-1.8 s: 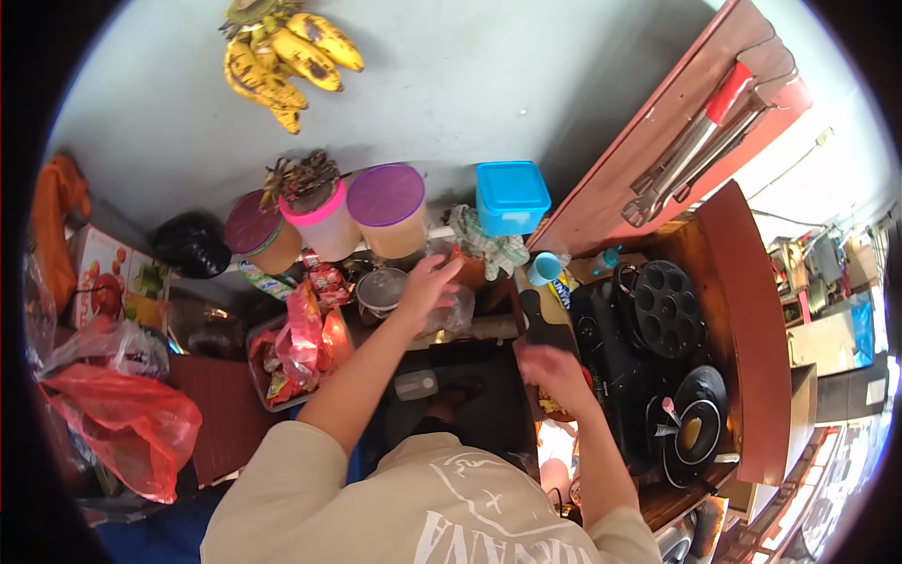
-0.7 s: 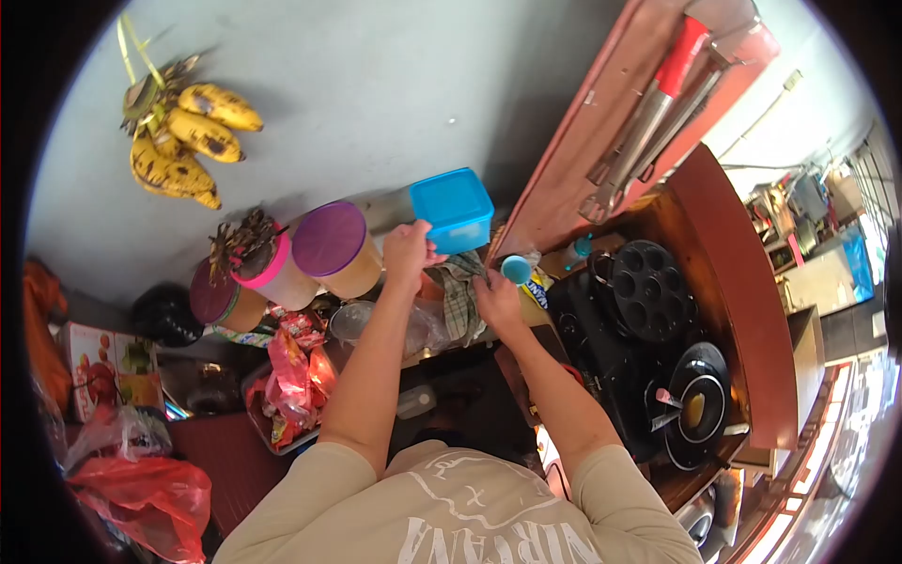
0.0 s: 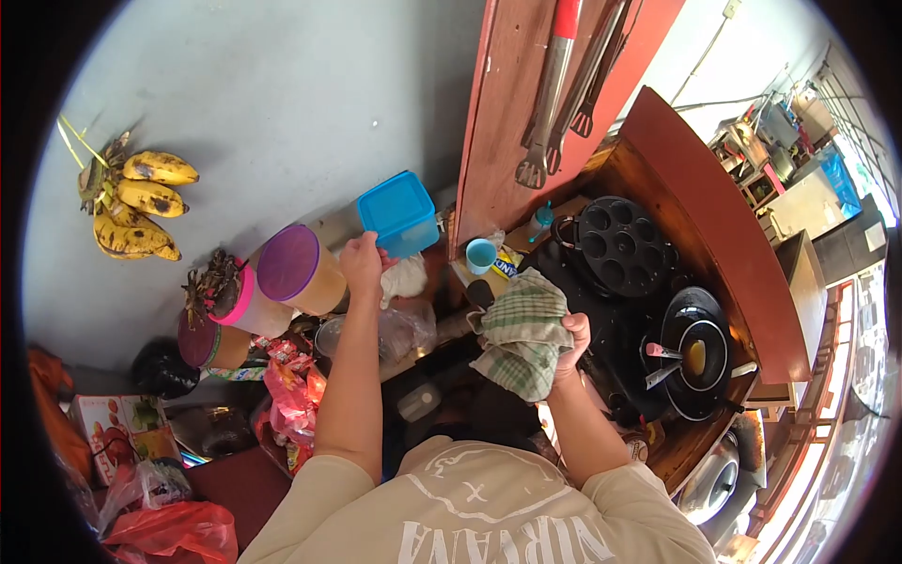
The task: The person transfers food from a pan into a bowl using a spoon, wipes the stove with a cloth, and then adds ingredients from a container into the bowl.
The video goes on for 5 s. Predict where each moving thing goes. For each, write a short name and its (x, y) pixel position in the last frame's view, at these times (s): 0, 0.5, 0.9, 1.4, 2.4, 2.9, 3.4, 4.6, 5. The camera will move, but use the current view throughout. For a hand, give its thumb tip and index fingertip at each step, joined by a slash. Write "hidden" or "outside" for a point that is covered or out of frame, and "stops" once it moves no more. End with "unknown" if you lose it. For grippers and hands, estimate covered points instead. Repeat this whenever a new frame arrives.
green checked cloth: (523, 334) (523, 331) (535, 278) (575, 257) (599, 290) (617, 296) (601, 303) (594, 303) (577, 319)
black pan with round molds: (622, 245) (622, 245) (622, 245) (622, 245) (636, 244) (632, 246) (622, 256) (618, 261) (605, 269)
left hand: (372, 234)/(376, 244) (479, 299)/(471, 282) (513, 249)/(524, 254) (565, 224)/(564, 231) (578, 249)/(583, 268) (606, 271)/(593, 281) (589, 276)/(579, 287) (581, 278)/(578, 283) (563, 290)/(560, 294)
right hand: (563, 320)/(528, 290) (532, 334)/(522, 310) (576, 337)/(563, 324) (593, 420)/(576, 411) (603, 439)/(584, 432) (584, 463)/(569, 456) (579, 479)/(566, 471) (589, 488)/(577, 480) (609, 499)/(596, 489)

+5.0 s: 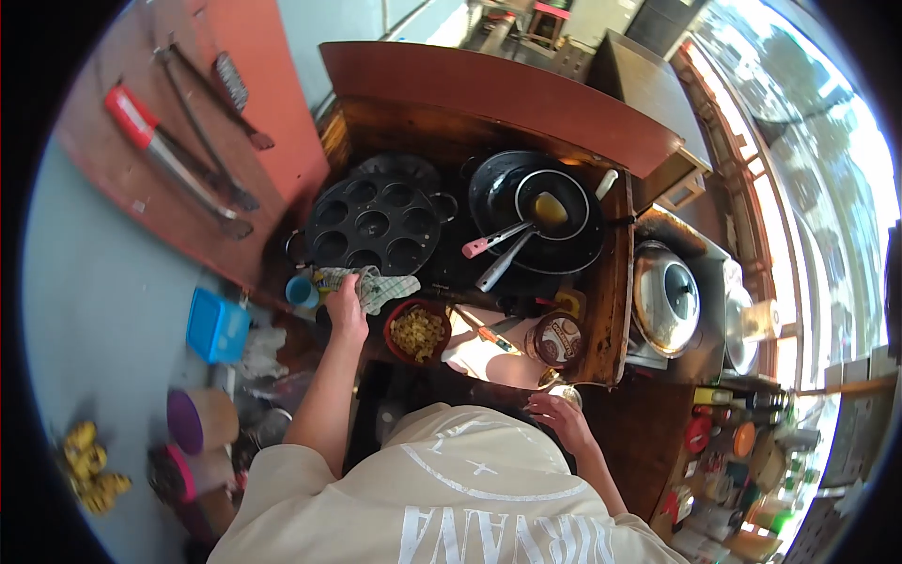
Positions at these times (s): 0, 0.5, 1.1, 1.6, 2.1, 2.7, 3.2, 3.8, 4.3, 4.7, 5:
green checked cloth: (375, 288) (382, 447) (463, 537) (449, 519) (450, 509) (355, 359) (366, 376) (386, 402) (336, 474) (251, 313) (363, 84)
black pan with round molds: (372, 226) (336, 397) (413, 530) (407, 525) (405, 537) hidden hidden hidden hidden hidden hidden
flat black griddle: hidden hidden (368, 370) (368, 370) (368, 370) (354, 422) (354, 425) (354, 429) (358, 472) (344, 334) (402, 181)
left hand: (352, 272)/(355, 277) (357, 459)/(359, 453) (451, 551)/(448, 549) (439, 534)/(439, 531) (436, 528)/(441, 523) (354, 366)/(347, 363) (373, 364)/(368, 366) (382, 390)/(382, 391) (313, 454)/(323, 447) (180, 276)/(216, 231) (341, 50)/(364, 43)
right hand: (553, 399)/(537, 397) (588, 426)/(565, 430) (499, 470)/(492, 475) (491, 477)/(492, 474) (518, 466)/(511, 466) (562, 439)/(564, 442) (565, 449)/(565, 450) (575, 458)/(573, 458) (594, 421)/(588, 421) (611, 395)/(603, 399) (609, 396)/(602, 398)

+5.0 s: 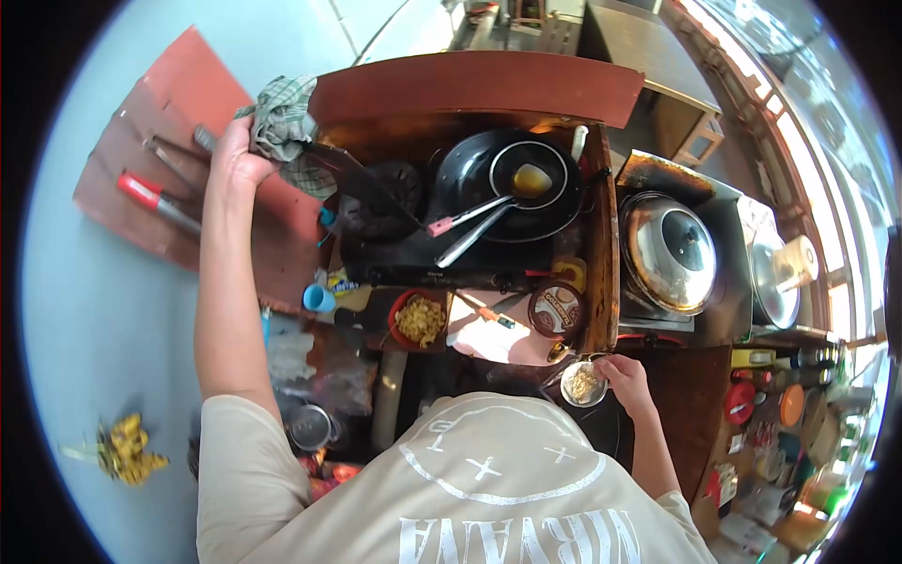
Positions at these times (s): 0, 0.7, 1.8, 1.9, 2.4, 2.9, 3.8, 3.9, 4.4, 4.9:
green checked cloth: (286, 127) (349, 95) (383, 263) (378, 267) (367, 265) (340, 386) (290, 370) (296, 362) stops
flat black griddle: (359, 188) (376, 120) (381, 209) (377, 211) stops
red bowl of food: (419, 319) (419, 319) (419, 319) (419, 319) (419, 319) (419, 319) (419, 319) (419, 319) (422, 320) (593, 432)
left hand: (263, 109)/(277, 98) (328, 85)/(339, 75) (361, 260)/(368, 259) (351, 267)/(359, 269) (326, 278)/(327, 270) (298, 411)/(287, 410) (244, 370)/(242, 374) (244, 371)/(239, 374) (373, 410)/(385, 414) (503, 468)/(504, 469)
right hand: (603, 363)/(597, 366) (558, 421)/(558, 421) (567, 418)/(573, 417) (563, 414)/(569, 413) (392, 328)/(396, 324) (293, 370)/(292, 364) (446, 343)/(450, 351) (448, 336)/(452, 342) (441, 333)/(443, 339) (613, 446)/(601, 455)

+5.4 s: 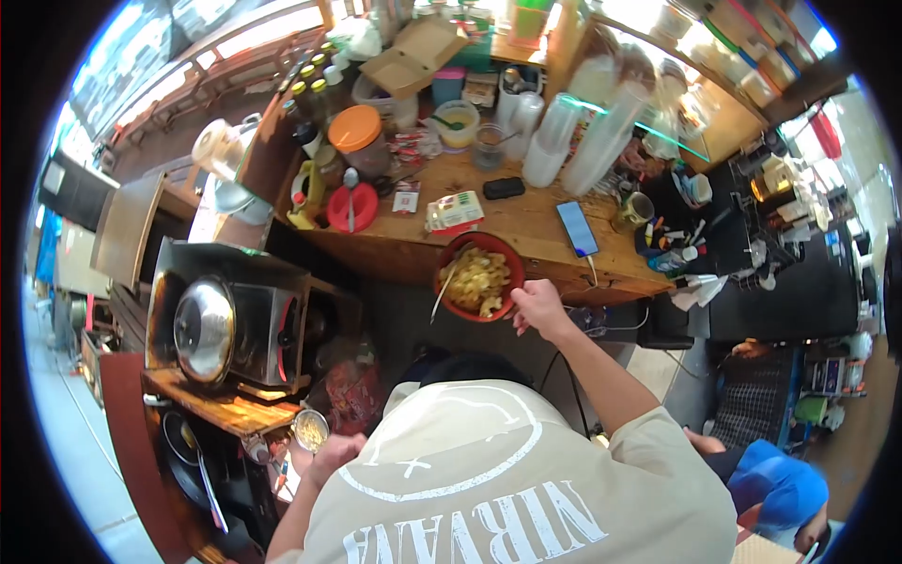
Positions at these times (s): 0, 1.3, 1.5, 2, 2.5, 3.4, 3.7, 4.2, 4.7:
red bowl of food: (478, 276) (527, 210) stops
white, green and red packet: (454, 211) (454, 211) (454, 211) (454, 211) (454, 211) (454, 211) (457, 214) (444, 197) (470, 179)
left hand: (346, 447)/(369, 461) (426, 213)/(438, 234) (420, 236)/(429, 257) (474, 263)/(484, 292) (555, 270)/(546, 292) (458, 229)/(465, 182) (441, 228)/(452, 190) (434, 224)/(433, 179) (634, 98)/(635, 77)
right hand: (515, 294)/(510, 305) (536, 238)/(529, 239) (543, 255)/(540, 255) (586, 286)/(583, 302) (623, 293)/(615, 303) (565, 278)/(563, 289) (563, 267)/(559, 277) (575, 262)/(570, 269) (612, 264)/(611, 264)

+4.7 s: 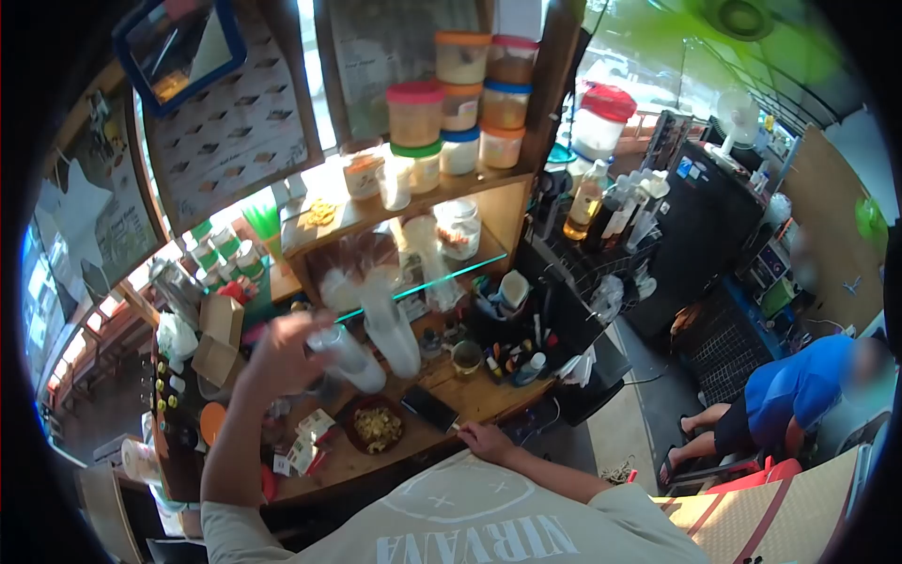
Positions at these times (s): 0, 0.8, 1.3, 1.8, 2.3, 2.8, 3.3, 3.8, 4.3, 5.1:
small jar with pink lid: (512, 59) (512, 59) (497, 56) (520, 209) (531, 411) (561, 412) (616, 432) (624, 442) (644, 333) (512, 101)
jar of orange seasoning: (505, 107) (505, 107) (505, 107) (505, 107) (505, 107) (505, 107) (505, 107) (502, 108) (544, 117) (396, 498)
round blue lid: (507, 86) (507, 86) (507, 86) (507, 86) (507, 86) (507, 86) (522, 90) (540, 95) (563, 102) (379, 493)
left hand: (336, 353)/(330, 323) (522, 59)/(503, 20) (521, 42)/(496, 25) (597, 174)/(559, 83) (544, 434)/(522, 382) (499, 318)/(490, 303) (539, 104)/(518, 73) (532, 94)/(519, 79) (578, 126)/(562, 75) (412, 509)/(361, 477)
right hand: (461, 436)/(464, 433) (570, 459)/(572, 454) (596, 476)/(597, 475) (584, 427)/(583, 426) (523, 441)/(521, 394) (549, 437)/(562, 393) (597, 450)/(621, 418) (606, 458)/(631, 430) (623, 356)/(648, 318) (491, 117)/(526, 101)

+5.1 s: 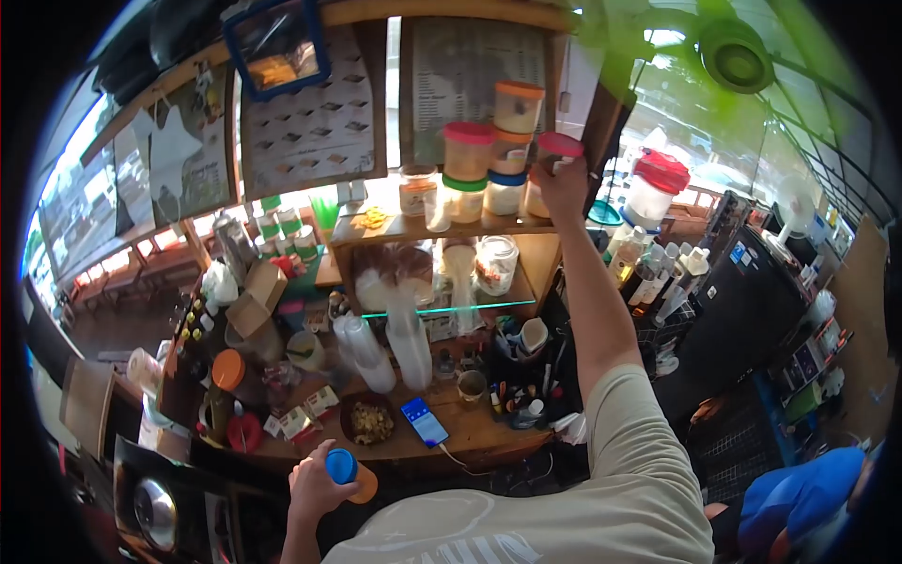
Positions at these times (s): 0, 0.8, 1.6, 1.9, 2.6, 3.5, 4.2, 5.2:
jar of orange seasoning: (355, 479) (372, 455) (395, 456) (387, 458) (396, 447) (382, 430) (463, 445) (513, 466)
round blue lid: (340, 465) (364, 449) (389, 449) (359, 437) (332, 439) stops
left hand: (362, 489)/(331, 446) (370, 467)/(351, 417) (388, 466)/(382, 424) (361, 436)/(342, 423) (334, 447)/(323, 427) (362, 425)/(360, 423) (408, 448)/(405, 449) (437, 429)/(412, 418)
right hand: (535, 167)/(571, 156) (442, 369)/(440, 336) (382, 470)/(395, 433) (377, 472)/(389, 438) (374, 456)/(399, 427) (365, 440)/(383, 407) (433, 455)/(462, 432) (493, 476)/(519, 451)

